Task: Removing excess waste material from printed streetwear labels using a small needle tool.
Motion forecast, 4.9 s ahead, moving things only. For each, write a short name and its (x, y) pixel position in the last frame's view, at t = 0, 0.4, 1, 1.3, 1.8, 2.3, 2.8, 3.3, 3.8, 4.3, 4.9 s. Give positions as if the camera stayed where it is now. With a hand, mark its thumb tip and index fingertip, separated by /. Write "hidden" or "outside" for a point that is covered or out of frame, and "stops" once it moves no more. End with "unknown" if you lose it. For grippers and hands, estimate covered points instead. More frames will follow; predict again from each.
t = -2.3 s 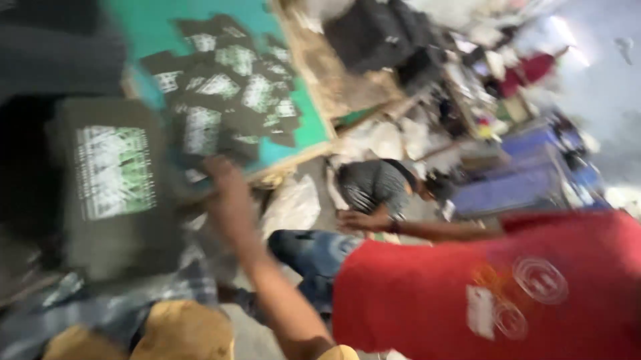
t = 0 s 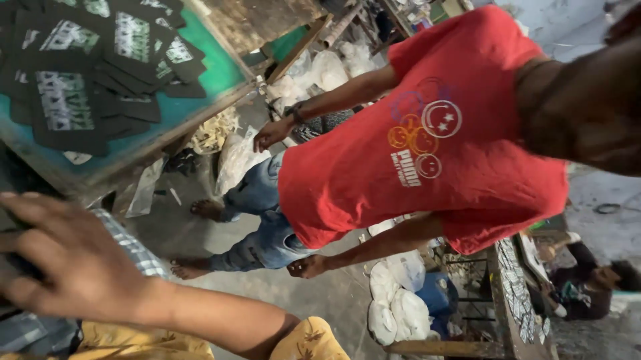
olive printed label: outside outside outside outside outside (22, 108) stops
olive printed label: hidden hidden hidden hidden outside outside outside outside (94, 37) (38, 179) (29, 188)
right hand: (16, 281)/(22, 244) (97, 241)/(85, 207) (104, 258)/(94, 250) (126, 250)/(111, 239) outside (119, 201)/(99, 159) (75, 246)/(37, 199) (156, 59)/(170, 10) (174, 152)/(195, 105) (130, 253)/(84, 229) (116, 248)/(79, 234)

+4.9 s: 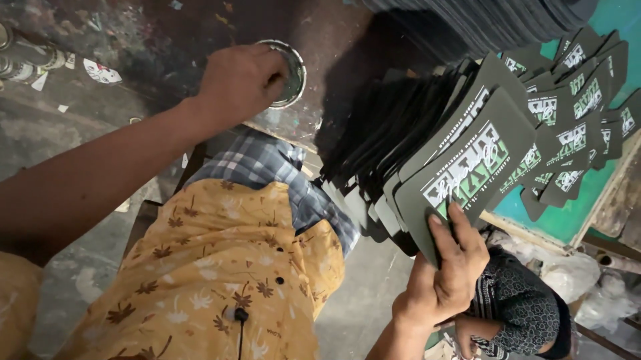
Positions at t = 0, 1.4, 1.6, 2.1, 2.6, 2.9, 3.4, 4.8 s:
olive printed label: (465, 172) (456, 185) (456, 185) (459, 186) (459, 184) (459, 182) (447, 194) (442, 195)
left hand: (280, 83)/(280, 74) (462, 179)/(464, 178) (460, 182)/(462, 179) (460, 185)/(461, 186) (461, 181)/(461, 181) (462, 182)/(459, 183) (479, 170)/(479, 167) (484, 175)/(490, 172)
right hand: (423, 243)/(435, 218) (403, 249)/(403, 242) (402, 248)/(403, 243) (404, 248)/(405, 244) (404, 247)/(404, 242) (404, 246)/(405, 242) (390, 255)/(397, 252) (383, 252)/(390, 252)

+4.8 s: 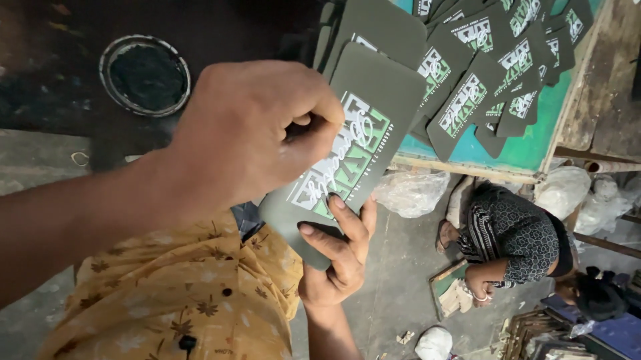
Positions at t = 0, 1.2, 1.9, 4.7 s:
olive printed label: (343, 156) (343, 164) (341, 163) (275, 117)
left hand: (335, 126)/(330, 121) (374, 123)/(367, 122) (371, 123)/(365, 119) (365, 117)/(372, 109)
right hand: (302, 235)/(304, 234) (304, 232)/(303, 232) (304, 233)/(302, 233) (230, 185)/(227, 169)

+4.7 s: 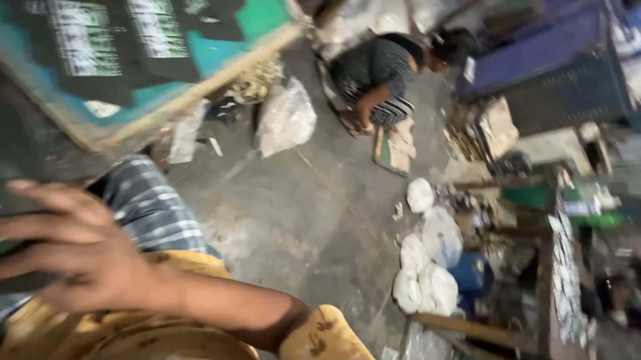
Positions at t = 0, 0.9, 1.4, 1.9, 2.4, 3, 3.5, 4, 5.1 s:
olive printed label: (18, 190) (105, 160) (109, 158) (106, 157) (87, 142) (76, 145) (75, 145) (72, 144) (67, 138)
left hand: (74, 119)/(74, 105) outside outside outside outside outside outside outside outside
right hand: (44, 279)/(19, 271) (140, 241)/(127, 244) (136, 240)/(129, 242) (140, 237)/(129, 241) (134, 228)/(129, 231) (135, 231)/(122, 233) (133, 229)/(122, 232) (134, 230)/(119, 233) (126, 228)/(118, 231)

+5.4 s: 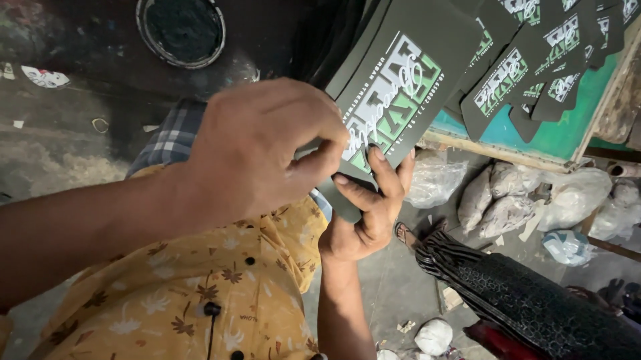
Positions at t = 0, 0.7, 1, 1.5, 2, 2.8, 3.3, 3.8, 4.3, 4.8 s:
thin metal needle: hidden hidden hidden hidden hidden hidden hidden hidden (335, 127) (283, 99)
olive printed label: (389, 101) (390, 112) (387, 109) (391, 111) (393, 102) (390, 99) (391, 99) (389, 100) (421, 115) (633, 71)
left hand: (340, 139)/(332, 137) (200, 59)/(195, 47) (197, 66)/(193, 59) (212, 63)/(203, 56) (350, 143)/(341, 137) (345, 136)/(341, 135) (344, 139)/(339, 142) (349, 138)/(337, 143) (315, 127)/(314, 116) (266, 101)/(265, 92)
right hand: (340, 184)/(337, 182) (341, 192)/(341, 189) (344, 190)/(339, 187) (342, 186)/(343, 186) (348, 184)/(343, 180) (343, 184)/(339, 180) (346, 185)/(340, 182) (344, 184)/(340, 179) (406, 215)/(396, 190) outside

